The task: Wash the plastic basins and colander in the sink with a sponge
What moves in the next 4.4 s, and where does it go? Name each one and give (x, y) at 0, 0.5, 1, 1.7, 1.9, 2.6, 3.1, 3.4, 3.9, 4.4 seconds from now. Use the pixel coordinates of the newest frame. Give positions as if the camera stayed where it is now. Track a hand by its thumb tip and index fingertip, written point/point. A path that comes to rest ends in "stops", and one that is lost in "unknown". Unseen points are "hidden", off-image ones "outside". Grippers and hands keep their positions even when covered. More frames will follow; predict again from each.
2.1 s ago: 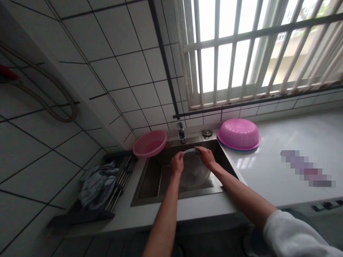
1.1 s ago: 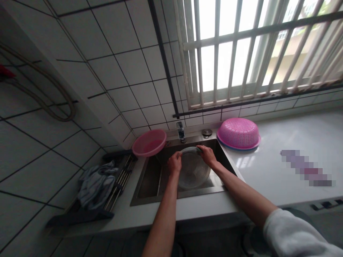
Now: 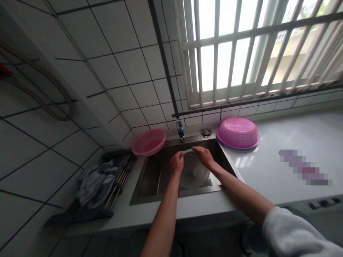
clear plastic basin: (193, 169) (193, 167) (192, 165) (189, 160) (190, 161) (191, 164) (192, 168) (194, 170) (192, 169) (192, 167)
left hand: (184, 154)/(184, 153) (182, 153)/(182, 152) (180, 153)/(180, 152) (172, 151)/(172, 152) (174, 152)/(175, 151) (175, 154)/(176, 152) (179, 155)/(181, 154) (183, 156)/(187, 154) (182, 155)/(185, 153) (179, 154)/(181, 153)
right hand: (198, 153)/(191, 148) (199, 152)/(194, 146) (200, 150)/(196, 145) (201, 148)/(200, 144) (202, 147)/(201, 143) (201, 149)/(198, 144) (196, 151)/(193, 148) (193, 154)/(190, 151) (195, 153)/(193, 150) (197, 151)/(195, 148)

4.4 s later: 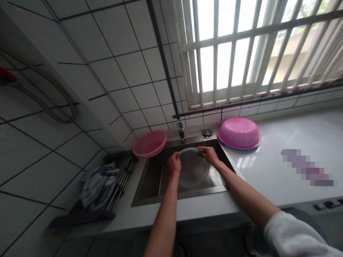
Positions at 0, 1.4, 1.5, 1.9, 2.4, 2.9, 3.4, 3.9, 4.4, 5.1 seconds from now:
clear plastic basin: (193, 168) (195, 171) (194, 169) (196, 170) (193, 168) (193, 166) (192, 165) (193, 167) (193, 165) (190, 160)
left hand: (180, 155)/(182, 154) (183, 156)/(186, 155) (181, 155)/(182, 154) (187, 158)/(185, 150) (182, 155)/(183, 153) (178, 154)/(179, 153) (178, 154)/(178, 152) (179, 154)/(179, 153) (179, 154)/(179, 152) (175, 155)/(174, 153)
right hand: (198, 152)/(196, 148) (198, 154)/(190, 149) (200, 153)/(194, 147) (199, 154)/(192, 150) (200, 153)/(195, 148) (202, 151)/(198, 146) (201, 150)/(198, 146) (200, 151)/(197, 147) (203, 151)/(198, 145) (205, 149)/(202, 144)

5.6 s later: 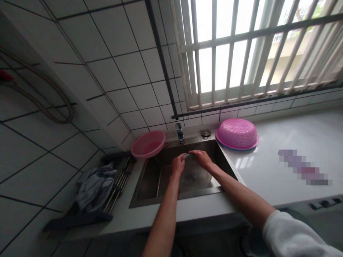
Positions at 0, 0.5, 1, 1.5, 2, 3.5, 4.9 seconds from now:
left hand: (186, 158)/(186, 152) (185, 157)/(186, 155) (185, 158)/(188, 156) (183, 158)/(185, 156) (180, 157)/(180, 155) (178, 156)/(178, 154) (184, 157)/(186, 155)
right hand: (196, 156)/(188, 152) (195, 155)/(187, 152) (194, 157)/(187, 153) (194, 156)/(190, 151) (198, 154)/(194, 149) (199, 153)/(194, 148) (196, 156)/(189, 151)

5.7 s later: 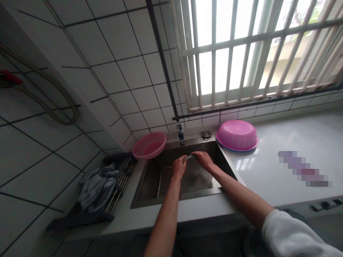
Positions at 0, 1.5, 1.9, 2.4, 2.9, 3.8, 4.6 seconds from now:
clear plastic basin: (195, 173) (194, 174) (193, 172) (191, 169) (190, 168) (194, 173) (191, 167)
left hand: (185, 160)/(185, 154) (184, 160)/(188, 157) (181, 158)/(184, 156) (178, 157)/(179, 155) (176, 156)/(176, 155) (184, 159)/(187, 157) (177, 155)/(177, 155)
right hand: (197, 157)/(191, 154) (195, 158)/(188, 154) (197, 156)/(192, 152) (199, 154)/(196, 150) (200, 154)/(197, 149) (195, 158)/(188, 153) (200, 153)/(198, 148)

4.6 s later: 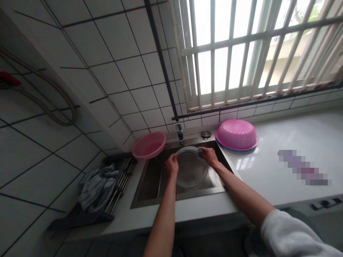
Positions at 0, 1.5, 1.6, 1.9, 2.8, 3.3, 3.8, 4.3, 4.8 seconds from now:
left hand: (177, 155)/(177, 155) (183, 158)/(185, 157) (181, 157)/(182, 155) (176, 156)/(176, 155) (184, 158)/(185, 155) (184, 158)/(186, 156) (180, 156)/(181, 155) (173, 155)/(172, 154) (176, 155)/(176, 154)
right hand: (200, 153)/(197, 147) (195, 156)/(190, 152) (197, 154)/(192, 149) (200, 152)/(198, 147) (197, 155)/(191, 152) (195, 156)/(191, 153) (197, 153)/(196, 149) (202, 150)/(201, 146) (199, 152)/(197, 147)

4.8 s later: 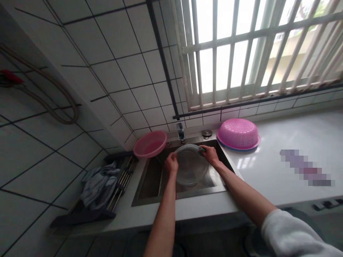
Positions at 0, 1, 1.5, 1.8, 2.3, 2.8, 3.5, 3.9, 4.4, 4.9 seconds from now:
clear plastic basin: (191, 165) (192, 169) (194, 173) (190, 168) (180, 171) (191, 168) (191, 172) (190, 172) (192, 172) (190, 170)
green cleaning cloth: (202, 151) (198, 152) (199, 153) (199, 154) (193, 153) (203, 148) (190, 154) (191, 154) (196, 158) (204, 163)
left hand: (177, 154)/(176, 153) (179, 155)/(179, 154) (184, 154)/(184, 152) (178, 153)/(182, 157) (184, 156)/(184, 159) (191, 160)/(194, 161) (184, 151)/(190, 155) (185, 154)/(188, 154) (190, 158)/(193, 158) (189, 156)/(190, 158)
right hand: (199, 151)/(198, 147) (197, 153)/(195, 148) (197, 155)/(193, 152) (196, 156)/(195, 152) (195, 148)/(191, 148) (204, 145)/(204, 139) (195, 151)/(191, 148) (197, 154)/(197, 155) (197, 151)/(197, 149) (201, 160)/(199, 159)

